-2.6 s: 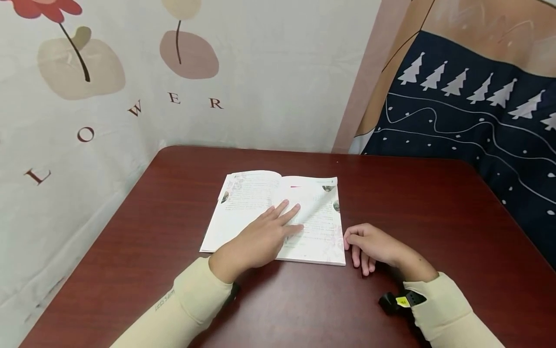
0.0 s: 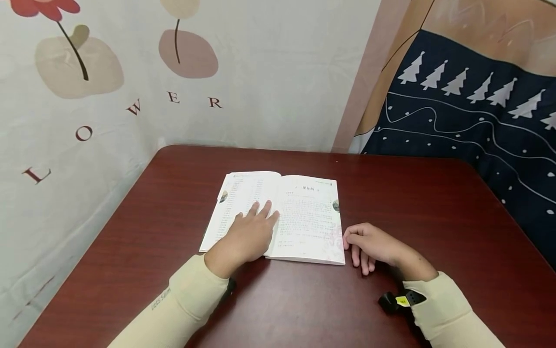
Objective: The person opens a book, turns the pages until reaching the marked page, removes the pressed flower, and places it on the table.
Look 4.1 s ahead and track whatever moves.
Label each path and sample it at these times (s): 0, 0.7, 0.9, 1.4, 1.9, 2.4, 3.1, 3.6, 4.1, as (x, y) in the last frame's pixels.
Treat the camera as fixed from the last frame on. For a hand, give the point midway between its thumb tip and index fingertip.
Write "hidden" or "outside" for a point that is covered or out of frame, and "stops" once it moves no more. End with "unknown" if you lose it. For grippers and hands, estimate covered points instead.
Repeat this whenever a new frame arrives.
left hand: (266, 221) (271, 229) (277, 232) (287, 242) (287, 244) (287, 243) (287, 241) (288, 237) (289, 223)

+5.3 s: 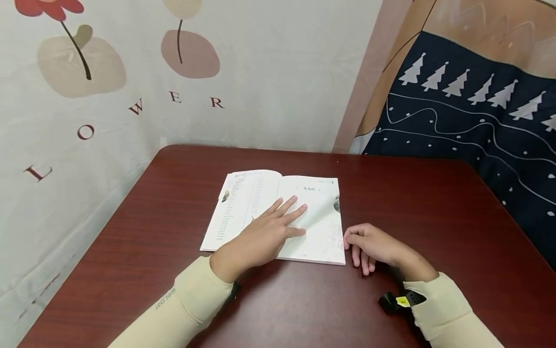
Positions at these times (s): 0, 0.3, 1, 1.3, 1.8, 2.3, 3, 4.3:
left hand: (286, 233) (285, 234) (281, 231) (279, 229) (276, 228) (274, 227) (285, 236) (287, 244)

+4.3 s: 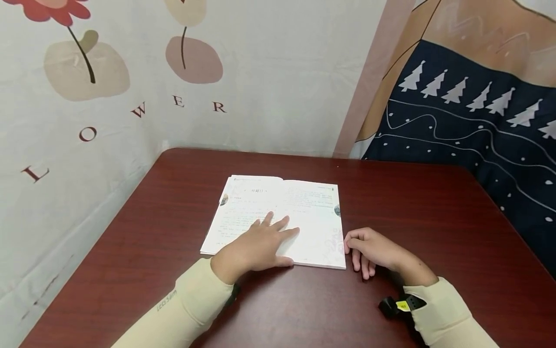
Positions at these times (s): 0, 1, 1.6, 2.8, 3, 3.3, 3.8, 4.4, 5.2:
left hand: (288, 247) (290, 241) (289, 221) (292, 233) (290, 230) (291, 235) (286, 239) (286, 237) (282, 236)

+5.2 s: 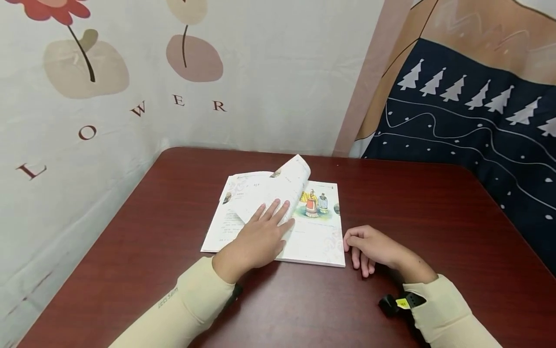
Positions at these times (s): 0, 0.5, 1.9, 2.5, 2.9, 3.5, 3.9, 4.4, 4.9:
left hand: (281, 233) (280, 232) (293, 248) stops

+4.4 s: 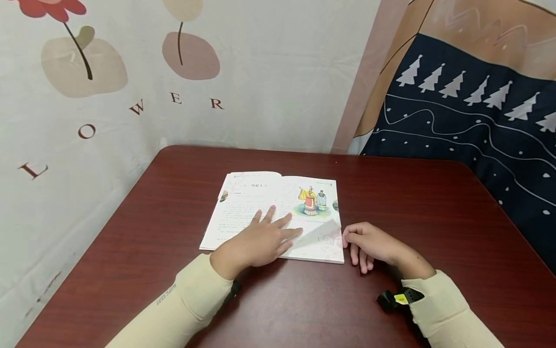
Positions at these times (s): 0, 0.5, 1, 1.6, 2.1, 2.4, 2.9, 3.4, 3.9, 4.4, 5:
left hand: (290, 237) (290, 237) (292, 229) (296, 228) (288, 233) (286, 234) (282, 232) (279, 229) (277, 232) stops

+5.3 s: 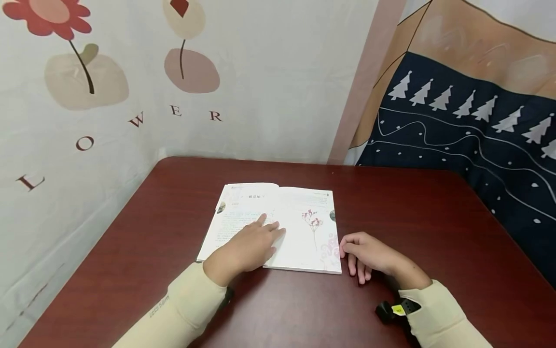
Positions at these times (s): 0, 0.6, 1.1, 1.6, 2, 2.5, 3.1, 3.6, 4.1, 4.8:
pressed red flower sprig: (314, 226) (314, 226) (314, 226) (314, 226) (314, 226) (311, 225) (312, 224) (319, 224) (326, 226) (331, 225)
right hand: (337, 255) (335, 255) (334, 240) (322, 226) (318, 225) (318, 228) (320, 230) (327, 230) (329, 230) (332, 230)

